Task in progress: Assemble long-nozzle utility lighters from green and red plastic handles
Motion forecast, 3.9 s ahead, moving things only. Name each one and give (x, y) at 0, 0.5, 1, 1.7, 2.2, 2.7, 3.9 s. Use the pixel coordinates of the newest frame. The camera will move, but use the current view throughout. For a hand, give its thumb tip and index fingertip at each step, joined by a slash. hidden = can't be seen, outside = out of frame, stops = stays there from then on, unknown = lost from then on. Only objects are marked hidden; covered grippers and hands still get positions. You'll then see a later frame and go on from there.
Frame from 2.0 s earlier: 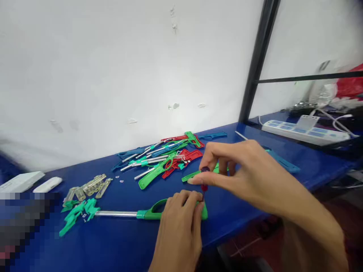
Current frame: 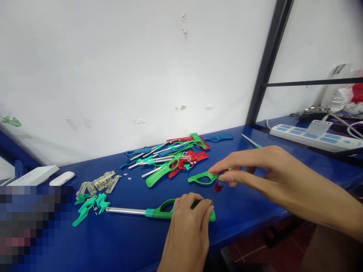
small purple and red screwdriver: (217, 189) (212, 189) (214, 188) (213, 190) (211, 192) (213, 189) (227, 176)
left hand: (205, 206)/(216, 209) (207, 207)/(217, 208) (207, 207)/(216, 209) (207, 204)/(215, 206) (204, 206)/(214, 208) (210, 210)/(215, 208) (191, 215)/(204, 202)
right hand: (217, 176)/(207, 177) (204, 177)/(209, 182) (206, 179)/(211, 181) (204, 197)/(200, 195) (213, 195)/(192, 195) (206, 187)/(208, 174) (228, 194)/(224, 185)

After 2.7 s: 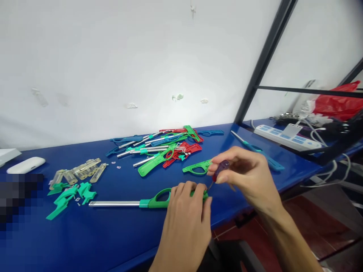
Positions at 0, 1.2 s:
small purple and red screwdriver: (216, 177) (221, 167)
left hand: (204, 198)/(209, 196) (189, 202)/(201, 190)
right hand: (208, 175)/(213, 162) (221, 183)/(218, 175)

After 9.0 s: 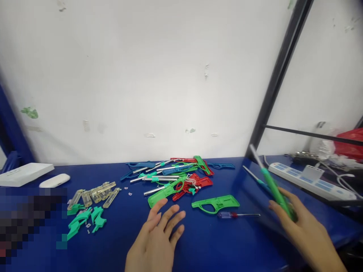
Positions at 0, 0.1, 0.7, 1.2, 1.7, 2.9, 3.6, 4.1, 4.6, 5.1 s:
assembled green long-nozzle lighter: (269, 181) (261, 192) (264, 200) stops
green handle half-shell: (217, 203) (217, 203) (216, 205) (186, 232) (187, 226) (184, 222) (185, 222) stops
left hand: (160, 214)/(164, 197) (162, 213)/(167, 198) (149, 212)/(154, 225) (172, 249)/(175, 221) (168, 239)/(176, 227) (155, 235)/(165, 216) (157, 233)/(160, 233) (159, 231)/(161, 232) (158, 231)/(160, 232) (155, 231)/(161, 232)
right hand: (272, 200)/(271, 190) (266, 202)/(265, 193) (225, 213)/(220, 200) (206, 223)/(201, 202) (194, 174)/(194, 166) unknown

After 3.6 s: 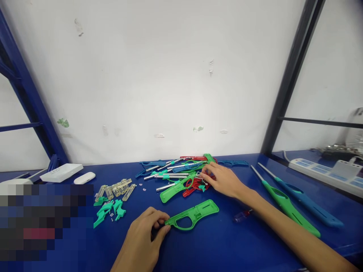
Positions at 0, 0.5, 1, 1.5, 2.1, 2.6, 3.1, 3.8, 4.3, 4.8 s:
metal nozzle tube with wires: hidden hidden hidden hidden (179, 159) (161, 194) (165, 204) (153, 221) (154, 223) (156, 223)
left hand: (169, 223)/(172, 224) (170, 222)/(172, 224) (170, 222)/(172, 223) (167, 222)/(173, 223) (167, 216)/(169, 210) (142, 204)/(145, 202) (158, 208)/(162, 209) (152, 221)/(154, 227) (153, 222)/(157, 227) (156, 220)/(162, 218)

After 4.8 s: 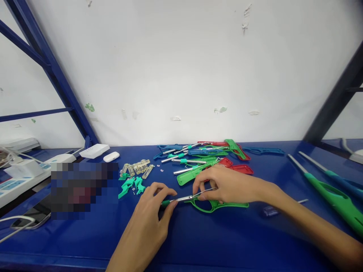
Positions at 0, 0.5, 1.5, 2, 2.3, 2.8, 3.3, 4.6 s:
left hand: (173, 198)/(178, 198) (177, 199)/(184, 202) stops
right hand: (199, 200)/(197, 198) (198, 200)/(197, 197) (214, 196)/(215, 191) (221, 206)/(220, 199) (227, 210)/(221, 198) (226, 211)/(226, 196) (223, 211)/(219, 201) (218, 201)/(219, 198)

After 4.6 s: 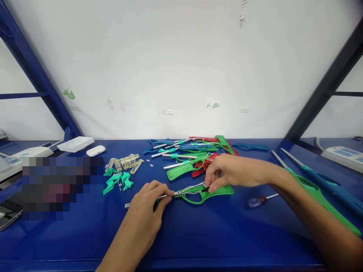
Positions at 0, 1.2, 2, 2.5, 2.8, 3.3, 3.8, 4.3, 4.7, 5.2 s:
green handle half-shell: (204, 193) (204, 193) (204, 193) (204, 193) (204, 193) (204, 193) (204, 193) (211, 202) (211, 203) (213, 205)
metal nozzle tube with wires: (162, 196) (162, 197) (162, 197) (162, 197) (162, 197) (162, 198) (162, 198) (163, 201) (161, 205) (162, 205)
left hand: (168, 194)/(174, 199) (168, 194)/(174, 198) (169, 195)/(175, 199) (169, 195)/(174, 200) (169, 193)/(175, 198) (169, 196)/(175, 200) (169, 194)/(175, 199) (179, 197)/(185, 194) (186, 200)/(193, 200) (187, 197)/(192, 200)
right hand: (207, 195)/(208, 193) (210, 209)/(210, 194) (206, 197)/(198, 184) (206, 202)/(206, 199) (207, 202)/(208, 199) (207, 204)/(210, 194) (205, 191)/(206, 188) (207, 202)/(215, 194) (206, 200)/(209, 198) (208, 207)/(205, 197)

